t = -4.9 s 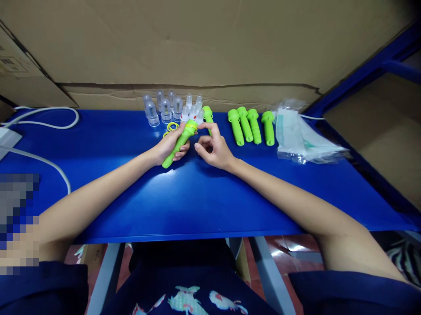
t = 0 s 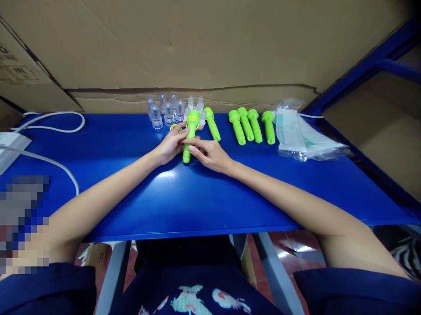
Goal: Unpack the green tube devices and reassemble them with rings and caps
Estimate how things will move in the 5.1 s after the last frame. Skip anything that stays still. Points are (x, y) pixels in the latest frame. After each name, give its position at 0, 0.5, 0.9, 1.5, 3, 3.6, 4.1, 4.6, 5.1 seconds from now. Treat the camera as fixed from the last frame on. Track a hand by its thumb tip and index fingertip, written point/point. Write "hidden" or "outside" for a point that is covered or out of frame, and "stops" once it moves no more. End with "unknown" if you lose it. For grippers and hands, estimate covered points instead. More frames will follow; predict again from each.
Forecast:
green tube with yellow ring: (190, 136) (198, 135) (216, 111) (227, 115) (221, 119) stops
green tube device: (212, 124) (212, 124) (212, 124) (212, 124) (217, 121) (198, 135) (202, 134) (220, 126) (215, 128)
left hand: (191, 128)/(193, 125) (199, 132)/(197, 127) (190, 127)/(191, 124) (178, 137)/(181, 134) (174, 110)/(174, 123) (190, 129)/(175, 124) (190, 127)/(177, 125) (188, 121)/(177, 126) (189, 121)/(179, 126)
right hand: (188, 149)/(182, 147) (186, 154)/(185, 148) (206, 131)/(201, 125) (221, 127)/(218, 121) (212, 128)/(216, 113) (199, 146)/(195, 130) (201, 144)/(199, 124) (215, 129)/(215, 119) (206, 140)/(208, 127)

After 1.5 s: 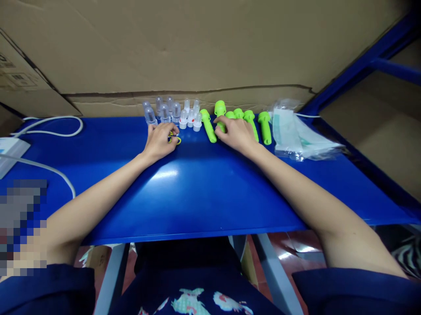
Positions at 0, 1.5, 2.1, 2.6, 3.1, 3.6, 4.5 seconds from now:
green tube device: (209, 126) (212, 123) (192, 138) (195, 136) (215, 128) (209, 130) (203, 120)
yellow ring: hidden (170, 120) (173, 123) (177, 123) (176, 122) (177, 123) (182, 126)
left hand: (175, 139)/(178, 136) (169, 112)/(171, 126) (186, 132)/(171, 126) (186, 129)/(174, 127) (184, 124)/(174, 128) (184, 124)/(175, 128) (189, 127)/(182, 131)
right hand: (218, 128)/(215, 122) (208, 130)/(212, 115) (196, 148)/(192, 132) (198, 146)/(195, 126) (212, 131)/(211, 120) (202, 142)/(205, 128) (218, 123)/(218, 121)

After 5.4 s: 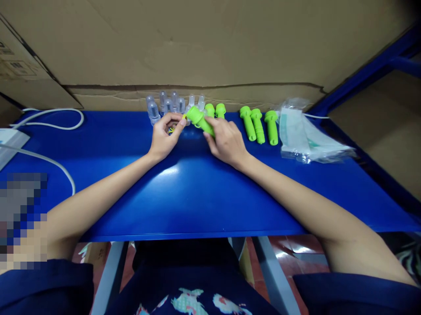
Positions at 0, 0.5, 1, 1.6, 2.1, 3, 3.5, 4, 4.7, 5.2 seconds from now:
green tube device: (203, 123) (201, 129) (206, 146) (211, 151) (211, 152) (215, 150) (214, 151) (213, 151) (201, 145) (194, 147)
yellow ring: (184, 116) (183, 116) (189, 127) (191, 132) (193, 131) (196, 129) (199, 130) (201, 128) (194, 123) (192, 124)
left hand: (188, 120)/(184, 122) (189, 123)/(182, 120) (197, 136)/(186, 129) (198, 141)/(189, 134) (199, 140)/(193, 133) (200, 135)/(196, 131) (201, 136)/(199, 130) (201, 140)/(201, 129) (198, 132)/(192, 125) (196, 129)/(190, 125)
right hand: (207, 132)/(204, 116) (204, 137)/(197, 124) (197, 138)/(197, 126) (195, 134)/(189, 131) (197, 129)/(192, 131) (199, 127)/(198, 127) (200, 128)/(193, 126) (202, 126)/(203, 128) (201, 126)/(195, 122) (194, 132)/(190, 122)

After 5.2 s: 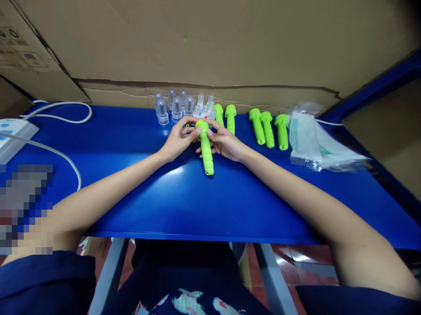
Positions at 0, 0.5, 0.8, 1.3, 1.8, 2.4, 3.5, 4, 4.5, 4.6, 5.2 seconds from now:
green tube device: (206, 148) (205, 146) (202, 142) (193, 138) (198, 132) stops
yellow ring: (200, 123) (200, 120) (199, 117) hidden hidden hidden (212, 116) (213, 116) (215, 115) stops
left hand: (205, 129)/(198, 125) (198, 119)/(191, 123) (208, 117)/(196, 119) (213, 124)/(205, 119) (216, 111)/(215, 117) (214, 130)/(213, 114) (217, 132)/(207, 118) (216, 132)/(212, 115) (217, 134)/(210, 113) (217, 134)/(209, 113) (216, 134)/(214, 113)
right hand: (202, 132)/(197, 121) (199, 126)/(193, 119) (200, 125)/(200, 120) (195, 130)/(204, 122) (201, 121)/(211, 119) (213, 111)/(209, 117) (212, 118)/(214, 121) (211, 117)/(216, 122) (218, 113)/(216, 119) stops

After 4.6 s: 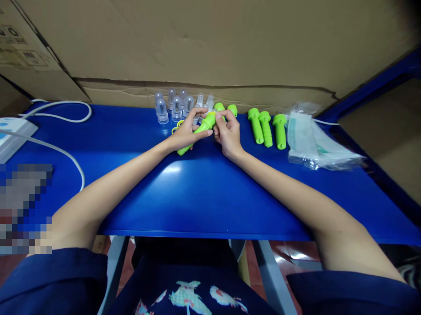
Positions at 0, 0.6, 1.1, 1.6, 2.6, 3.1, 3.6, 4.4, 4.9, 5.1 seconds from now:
left hand: (217, 133)/(209, 112) (216, 133)/(214, 112) (216, 132)/(216, 108) (217, 138)/(218, 107) (212, 135)/(209, 118) (210, 133)/(207, 118) (209, 133)/(207, 121) (212, 136)/(209, 124) (212, 129)/(207, 114) (213, 128)/(207, 114)
right hand: (218, 112)/(216, 119) (219, 113)/(216, 120) (221, 112)/(217, 118) (220, 112)/(214, 120) (212, 119)/(214, 118) (207, 117)/(214, 116) (210, 118)/(214, 120) (209, 116)/(213, 124) (215, 112)/(216, 123) (216, 110)/(215, 123)

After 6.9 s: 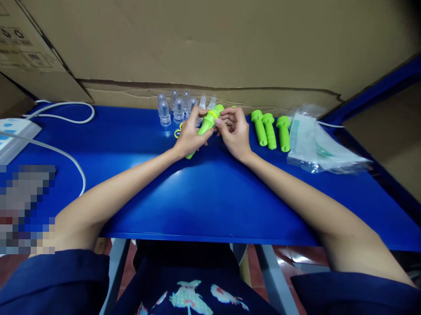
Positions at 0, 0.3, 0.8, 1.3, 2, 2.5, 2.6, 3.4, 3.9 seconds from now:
left hand: (219, 127)/(209, 113) (220, 129)/(212, 110) (223, 132)/(212, 119) (220, 124)/(210, 104) (215, 122)/(203, 110) (215, 123)/(200, 115) (214, 122)/(199, 115) (216, 122)/(202, 107) (221, 126)/(209, 116)
right hand: (216, 123)/(218, 115) (217, 122)/(217, 113) (226, 115)/(218, 123) (216, 125)/(212, 107) (208, 134)/(210, 108) (208, 136)/(205, 111) (208, 136)/(203, 113) (211, 133)/(211, 113) (218, 123)/(217, 111)

